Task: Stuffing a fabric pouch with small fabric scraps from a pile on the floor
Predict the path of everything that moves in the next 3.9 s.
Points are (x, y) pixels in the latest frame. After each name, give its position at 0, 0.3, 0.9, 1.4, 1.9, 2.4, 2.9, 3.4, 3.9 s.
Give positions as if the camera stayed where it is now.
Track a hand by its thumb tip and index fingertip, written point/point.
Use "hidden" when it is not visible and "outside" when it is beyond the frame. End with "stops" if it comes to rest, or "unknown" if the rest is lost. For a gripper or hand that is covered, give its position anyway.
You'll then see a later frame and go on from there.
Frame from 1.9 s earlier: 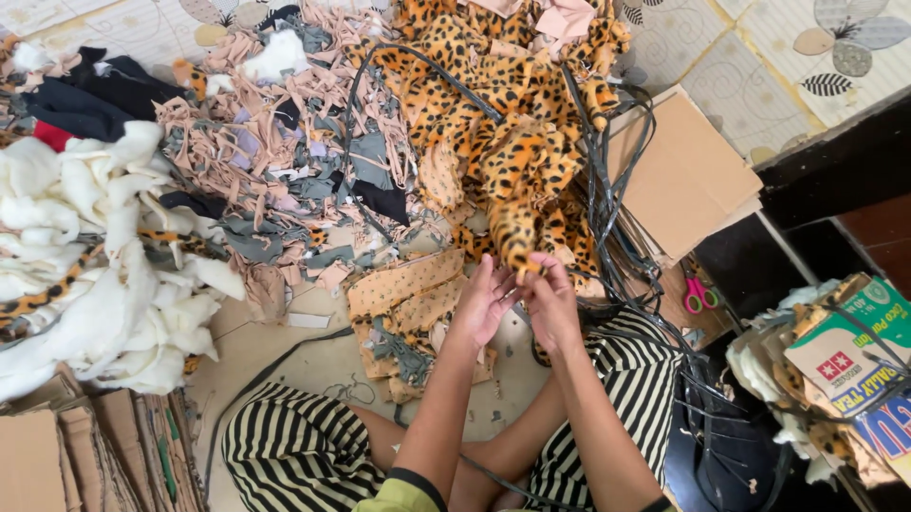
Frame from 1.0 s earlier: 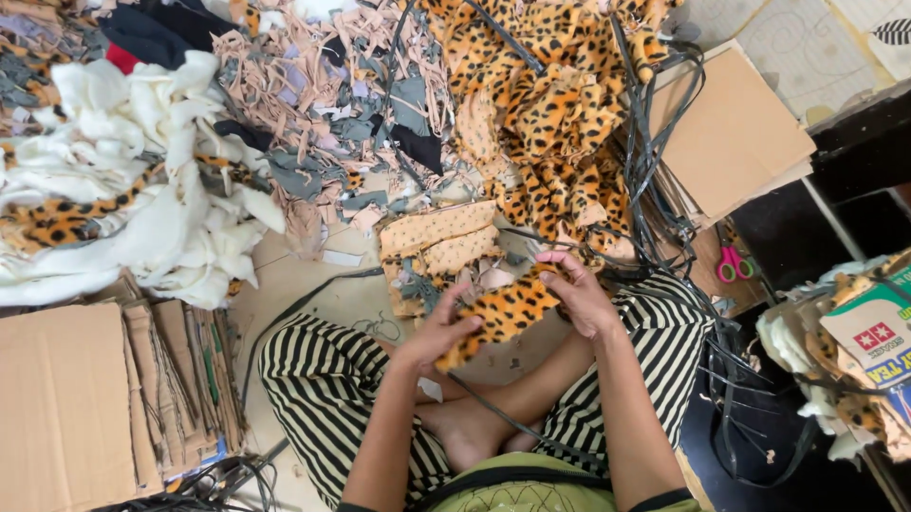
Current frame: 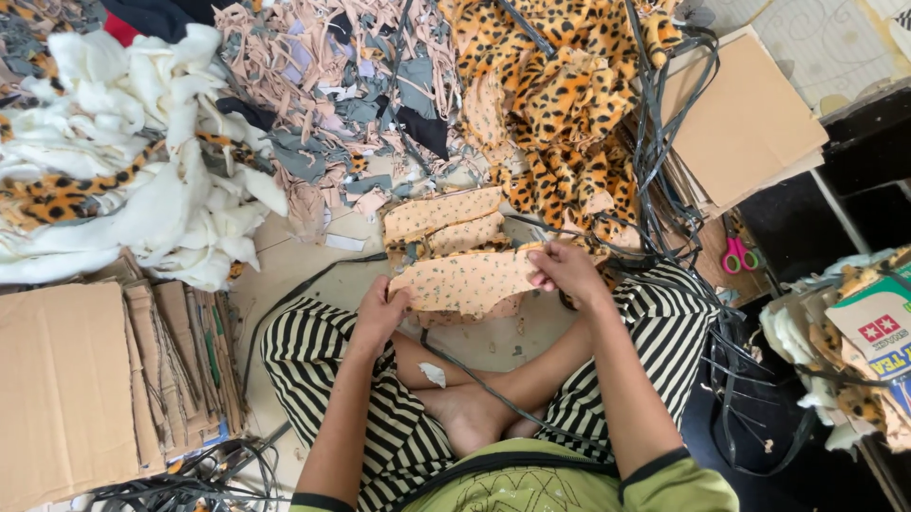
long leopard-print fabric piece: (467, 280) (459, 280) (465, 280) (486, 249) (476, 283) (474, 282) (466, 270) (469, 267) (477, 278)
left hand: (406, 293)/(402, 293) (408, 294)/(392, 282) (410, 288)/(404, 272) (450, 224)/(474, 208) (427, 291)/(426, 280) (417, 289)/(404, 272) (471, 263)/(448, 233) (473, 261)/(447, 230) (495, 229)/(473, 201)
right hand: (531, 255)/(532, 262) (514, 249)/(517, 258) (528, 253)/(529, 266) (486, 255)/(494, 240) (515, 268)/(531, 251) (522, 274)/(535, 263) (458, 267)/(459, 232) (466, 266)/(460, 232) (539, 193)/(534, 177)

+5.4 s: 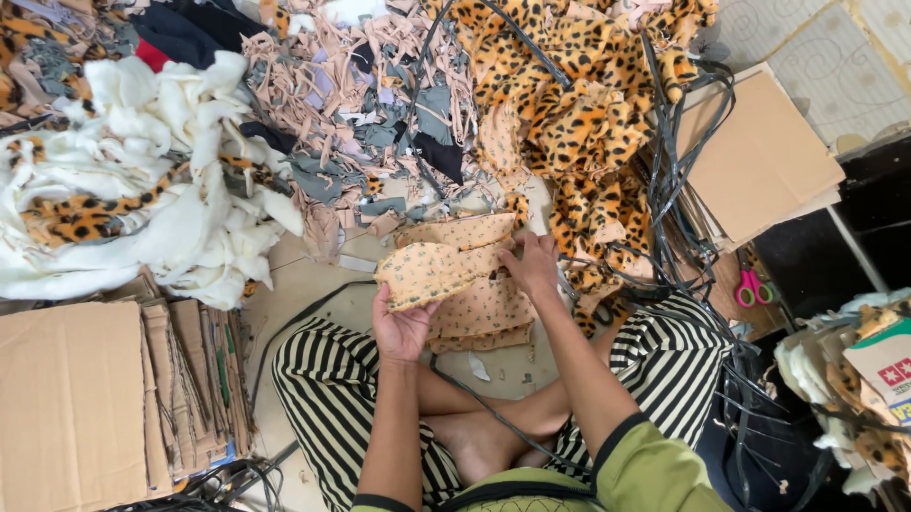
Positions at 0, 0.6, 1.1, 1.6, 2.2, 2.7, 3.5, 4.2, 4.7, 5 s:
rounded leopard-print fabric piece: (434, 270) (452, 268) stops
left hand: (383, 282)/(397, 267) (419, 287)/(385, 262) (484, 282)/(470, 248) (489, 286)/(482, 253) (480, 283)/(475, 250) (488, 281)/(480, 248) (491, 280)/(483, 247) (480, 280)/(483, 250) (413, 281)/(395, 263) (411, 273)/(390, 254)
right hand: (498, 254)/(517, 242) (506, 245)/(522, 234) (505, 248)/(511, 246) (490, 255)/(497, 254) (497, 261)/(498, 248) (525, 237)/(532, 227) (505, 269)/(518, 251) (500, 261)/(500, 252) (499, 262)/(495, 251) (502, 257)/(496, 243)

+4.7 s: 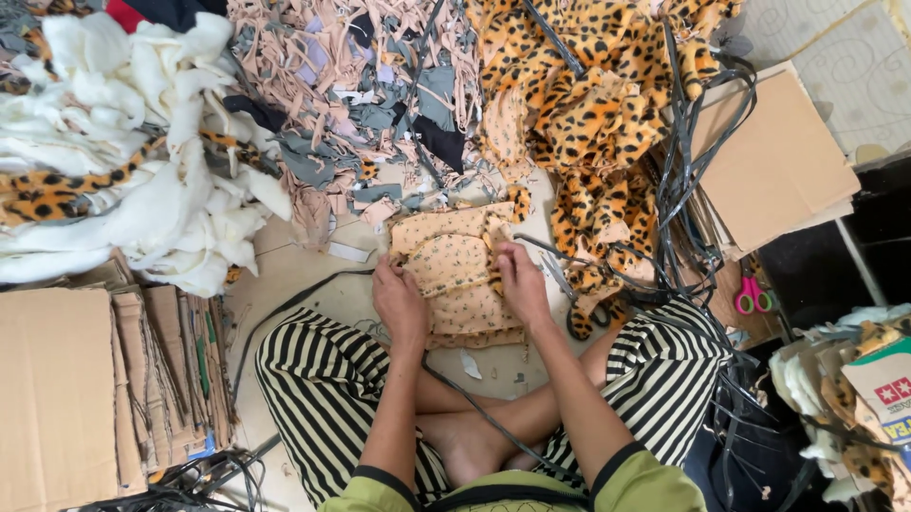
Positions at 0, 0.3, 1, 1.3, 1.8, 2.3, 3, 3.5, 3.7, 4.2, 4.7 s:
brown cardboard square: (776, 159) (776, 159) (776, 159) (776, 159) (776, 159) (776, 159) (776, 159) (776, 159) (770, 157) (767, 165) (787, 198)
left hand: (406, 277)/(387, 258) (403, 268)/(382, 248) (433, 256)/(411, 232) (467, 254)/(463, 224) (467, 255)/(464, 224) (474, 262)/(467, 229) (467, 277)/(465, 242) (693, 227)/(686, 222) (700, 232)/(690, 224) (724, 232)/(695, 227) (747, 256)/(731, 240)
right hand: (497, 262)/(493, 250) (500, 256)/(495, 241) (500, 246)/(495, 227) (467, 253)/(469, 221) (465, 253)/(465, 220) (477, 257)/(478, 223) (460, 273)/(464, 242) (712, 234)/(732, 213) (709, 246)/(719, 219) (748, 248)/(749, 235) (830, 251)/(854, 253)

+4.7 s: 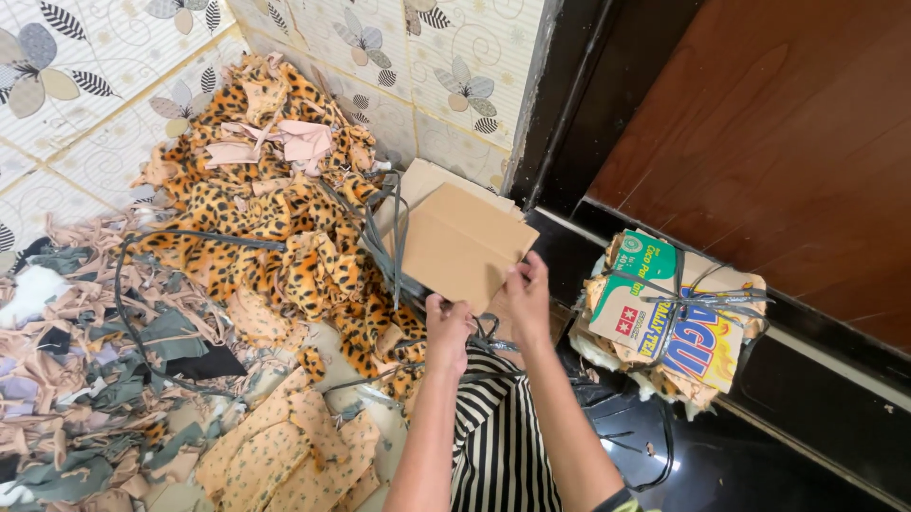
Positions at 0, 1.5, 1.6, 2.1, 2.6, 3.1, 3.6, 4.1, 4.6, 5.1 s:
brown cardboard square: (464, 247) (268, 467) (269, 461) (268, 455) (285, 468) stops
narrow leopard-print fabric strip: hidden hidden hidden hidden (252, 316) (259, 380) (288, 426) (263, 412) stops
left hand: (467, 303)/(455, 296) (243, 478)/(215, 464) (262, 451)/(235, 437) (268, 447)/(242, 430) (280, 446)/(246, 430) (263, 380)/(267, 382) (274, 461)/(254, 418) (224, 449)/(223, 447) (226, 452)/(219, 451) (207, 455)/(195, 460)
right hand: (508, 267)/(532, 252) (277, 427)/(268, 399) (262, 444)/(248, 415) (265, 440)/(250, 412) (257, 332)/(247, 325) (269, 430)/(254, 419) (300, 387)/(307, 370) (314, 376)/(312, 349) (313, 386)/(311, 389) (332, 384)/(309, 376)

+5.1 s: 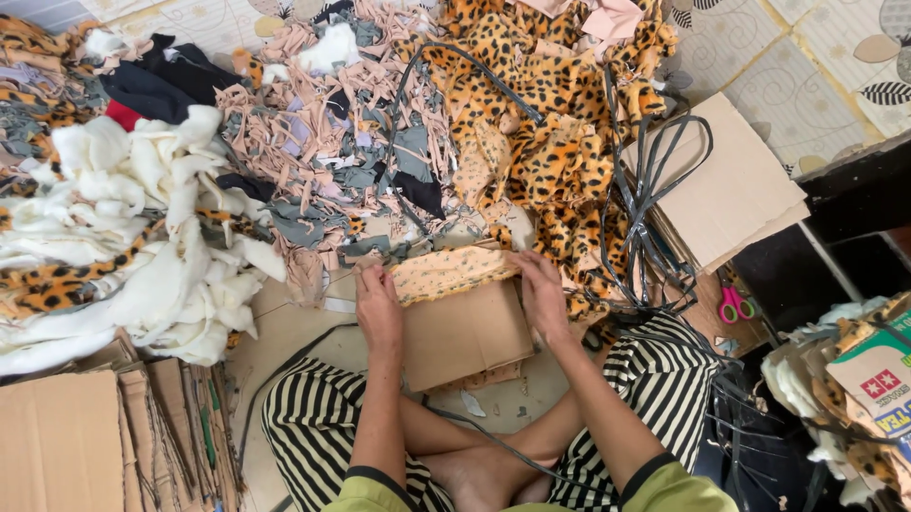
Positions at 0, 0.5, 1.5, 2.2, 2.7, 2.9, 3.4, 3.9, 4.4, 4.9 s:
wide leopard-print fabric piece: hidden hidden hidden hidden hidden hidden hidden hidden (541, 182) (509, 276)
left hand: (391, 275)/(381, 273) (418, 250)/(396, 241) (401, 273)/(393, 270) (388, 284)/(369, 283) (400, 276)/(385, 275) (392, 280)/(379, 282) (398, 281)/(382, 269) (423, 292)/(398, 269) (426, 291)/(407, 270) (496, 274)/(478, 268)
right hand: (522, 276)/(508, 258) (445, 269)/(434, 257) (483, 274)/(480, 260) (482, 278)/(476, 260) (481, 280)/(476, 266) (483, 278)/(475, 262) (465, 277)/(471, 250) (460, 276)/(462, 249) (538, 220)/(545, 217) (566, 273)/(552, 265)

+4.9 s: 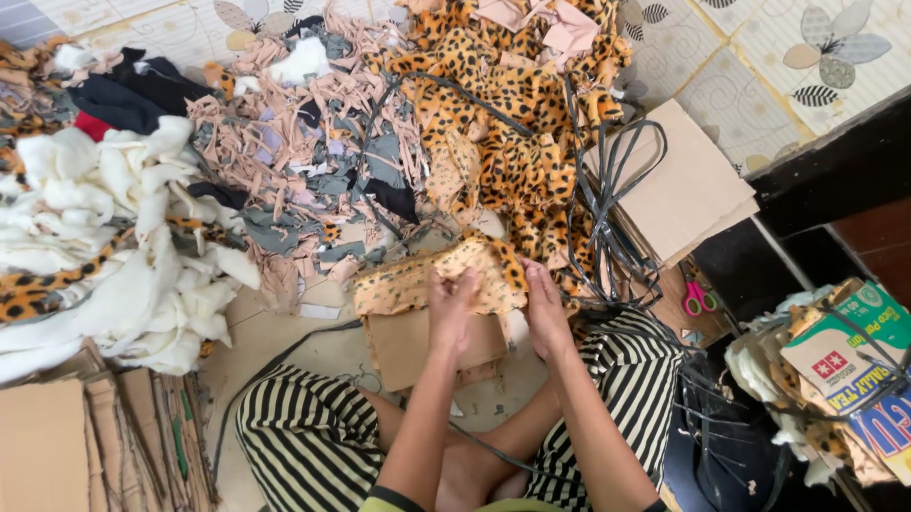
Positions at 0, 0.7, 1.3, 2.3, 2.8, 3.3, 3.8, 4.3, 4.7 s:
wide leopard-print fabric piece: (484, 273) (446, 332) (441, 295) (443, 332) (438, 333) (445, 334) stops
small leopard-print scrap: (475, 236) (475, 236) (475, 236) (475, 236) (475, 236) (475, 236) (476, 235) (485, 251) (479, 287)
left hand: (471, 271)/(454, 266) (402, 320)/(388, 317) (431, 341)/(427, 326) (414, 365)/(408, 368) (415, 369)/(398, 368) (436, 319)/(418, 288) (432, 319)/(411, 289) (436, 315)/(427, 286) (443, 310)/(427, 285)
right hand: (537, 268)/(525, 261) (502, 300)/(497, 307) (464, 300)/(471, 280) (479, 326)/(471, 311) (465, 342)/(469, 305) (449, 307)/(448, 280) (481, 242)/(491, 237) (486, 256)/(487, 246) (499, 288)/(485, 279)

